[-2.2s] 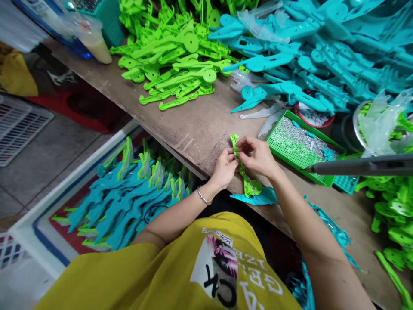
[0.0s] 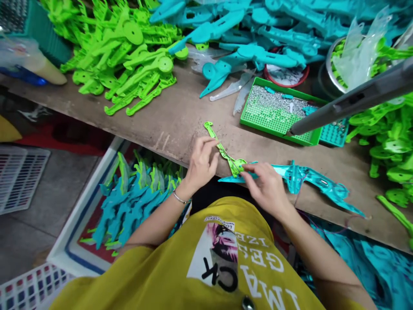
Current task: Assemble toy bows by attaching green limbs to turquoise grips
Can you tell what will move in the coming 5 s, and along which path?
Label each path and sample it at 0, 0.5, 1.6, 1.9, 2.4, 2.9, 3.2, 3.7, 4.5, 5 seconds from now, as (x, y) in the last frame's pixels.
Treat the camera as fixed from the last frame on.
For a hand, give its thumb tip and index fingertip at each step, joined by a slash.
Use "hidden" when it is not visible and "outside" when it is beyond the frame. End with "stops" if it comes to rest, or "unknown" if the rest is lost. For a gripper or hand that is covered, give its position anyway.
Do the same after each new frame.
turquoise bow grip: (295, 176) (295, 176) (295, 176) (295, 176) (295, 176) (302, 173) (304, 172) (302, 175) (308, 173) (310, 173)
left hand: (218, 155)/(220, 143) (223, 160)/(230, 160) (223, 163)/(229, 163) (223, 162)/(229, 163) (226, 166)/(235, 164) (240, 183)/(243, 169) (240, 182)/(243, 171) (246, 184)/(249, 167) (248, 181)/(255, 165) (248, 181)/(257, 166)
right hand: (244, 173)/(242, 168) (239, 170)/(232, 166) (235, 170)/(236, 173) (246, 173)/(242, 174) (248, 168)/(246, 169) (252, 165)/(252, 166) (256, 168)/(254, 169) (255, 166)/(254, 169) (268, 167)/(261, 168) (268, 168)/(261, 170)

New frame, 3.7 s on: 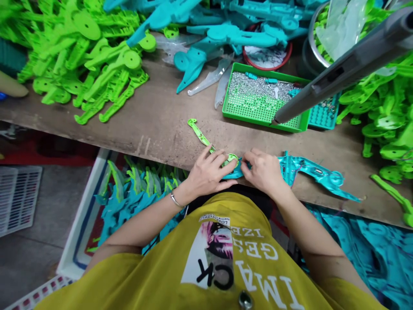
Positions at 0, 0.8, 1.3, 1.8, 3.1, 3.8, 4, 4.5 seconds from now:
turquoise bow grip: (288, 167) (294, 164) (295, 163) (296, 164) (299, 159) (300, 159) (301, 161) (285, 162)
clear plastic blade insert: (210, 78) (210, 78) (210, 78) (210, 78) (210, 78) (212, 76) (192, 83) (184, 164)
left hand: (234, 181)/(237, 163) (237, 177)/(243, 160) (236, 177)/(245, 161) (236, 177)/(246, 160) (236, 173)/(243, 156) (201, 86)/(205, 80) (180, 97)/(183, 88) (176, 159)/(174, 148)
right hand: (243, 161)/(243, 164) (256, 160)/(249, 163) (256, 161)/(250, 164) (260, 162)/(251, 162) (268, 157)/(261, 158) (268, 158)/(262, 158) (271, 159)/(266, 159) (219, 183)/(205, 178)

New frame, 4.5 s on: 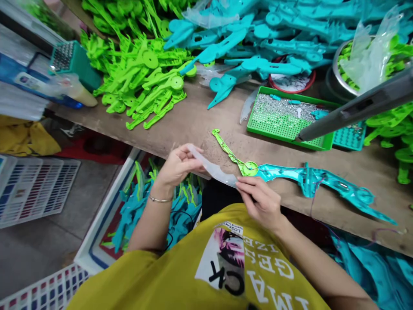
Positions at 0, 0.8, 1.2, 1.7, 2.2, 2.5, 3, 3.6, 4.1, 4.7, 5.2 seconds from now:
green limb half with ribbed interior: (233, 157) (233, 157) (232, 156) (231, 157) (232, 158) (231, 155) (231, 155) (230, 154) (210, 134) (227, 151) hidden
clear plastic blade insert: (214, 170) (228, 159) (229, 160) (229, 164) (228, 163) (227, 160) (227, 159) (226, 159) (210, 140) (210, 140) (218, 154)
smooth green limb cover: hidden hidden hidden hidden hidden hidden hidden (186, 32) (221, 141) (239, 153) (228, 151)
left hand: (207, 165)/(204, 155) (230, 155)/(213, 137) (230, 155)/(213, 134) (225, 151)/(216, 135) (210, 130)/(211, 117) (172, 51)/(179, 51) (206, 71)/(205, 67) (186, 45)/(187, 38) (232, 166)/(241, 165) (205, 135)/(206, 124) (209, 132)/(211, 123)
right hand: (242, 191)/(233, 184) (263, 160)/(259, 157) (248, 166)/(245, 159) (241, 170)/(240, 163) (241, 169)/(240, 163) (242, 169)/(240, 164) (242, 166)/(240, 163) (242, 166)/(240, 163) (242, 167)/(238, 148) (249, 167)/(248, 161) (234, 162)/(233, 156)

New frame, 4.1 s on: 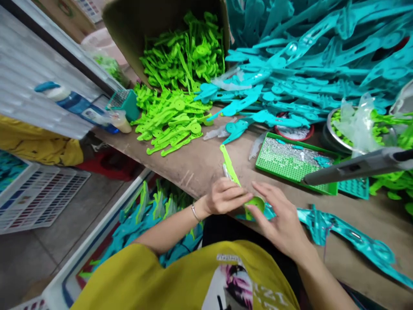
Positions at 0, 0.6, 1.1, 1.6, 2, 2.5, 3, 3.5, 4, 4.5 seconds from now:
green limb half with ribbed interior: (226, 170) (238, 184) hidden hidden hidden hidden hidden hidden hidden hidden
clear plastic blade insert: (226, 175) (226, 175) (230, 188) (232, 188) (234, 191) (234, 192) (235, 193) (235, 192) (236, 189) (236, 186)
smooth green limb cover: (234, 175) (249, 188) (238, 184) (239, 185) (240, 186) (235, 180) (236, 182) (241, 189) (241, 188) (241, 184)
left hand: (242, 200)/(252, 201) (219, 166)/(221, 157) (223, 164)/(225, 156) (228, 165)/(227, 156) (229, 165)/(228, 158) (228, 165)/(228, 159) (230, 164)/(227, 161) (230, 166)/(224, 162) (254, 199)/(247, 193) (257, 197)/(248, 194)
right hand: (253, 204)/(251, 186) (258, 203)/(257, 196) (244, 196)/(242, 189) (244, 195)/(242, 189) (239, 183)/(238, 184) (234, 183)/(232, 175) (232, 184)/(229, 184) (232, 186)/(230, 183) (238, 183)/(234, 182) (248, 185)/(256, 193)

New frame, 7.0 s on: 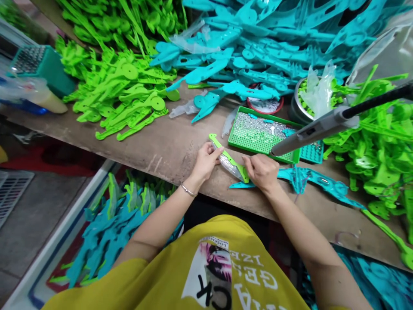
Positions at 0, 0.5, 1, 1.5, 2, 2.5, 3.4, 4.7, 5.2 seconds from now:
turquoise bow grip: (297, 177) (297, 177) (297, 156) (294, 156) (265, 166) (240, 179) (292, 163) (283, 170) (284, 167)
gray electric screwdriver: (313, 132) (311, 127) (304, 117) (293, 114) (311, 137) (289, 167) (298, 117) (246, 137) (278, 111)
left hand: (227, 147)/(219, 147) (236, 181)/(228, 157) (248, 188)/(248, 168) (247, 189)/(246, 167) (248, 190)/(245, 163) (246, 189)/(245, 163) (251, 190)/(245, 164) (250, 189)/(247, 176) (251, 191)/(245, 163)
right hand: (245, 161)/(249, 168) (282, 138)/(291, 119) (271, 119)/(276, 113) (264, 118)/(270, 118) (273, 141)/(279, 132) (253, 170)/(258, 164) (268, 119)/(271, 121) (223, 149)/(226, 147) (255, 113)/(258, 112)

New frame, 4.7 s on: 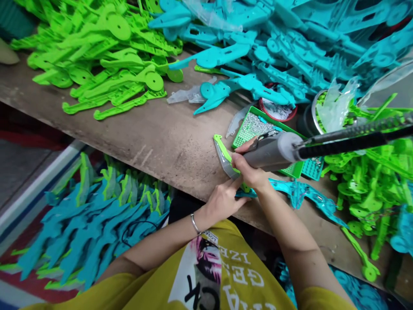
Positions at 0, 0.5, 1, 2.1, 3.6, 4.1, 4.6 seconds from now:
turquoise bow grip: (296, 191) (300, 189) (297, 188) (294, 190) hidden (257, 188) (257, 188)
clear plastic blade insert: (225, 164) (225, 164) (224, 162) (227, 165) hidden hidden (189, 157)
smooth green limb cover: (229, 158) (233, 164) (233, 163) (231, 161) hidden hidden (198, 160)
gray electric screwdriver: (270, 153) (313, 127) (295, 124) (244, 107) (346, 157) stops
left hand: (247, 197)/(246, 183) (249, 199)/(249, 170) (249, 199)/(248, 170) (249, 199)/(249, 174) unknown
right hand: (231, 154)/(234, 152) (277, 121)/(279, 120) (260, 119)/(263, 118) (212, 114)/(218, 115) (383, 235)/(375, 225) (400, 135)/(387, 129) (377, 130)/(395, 121)

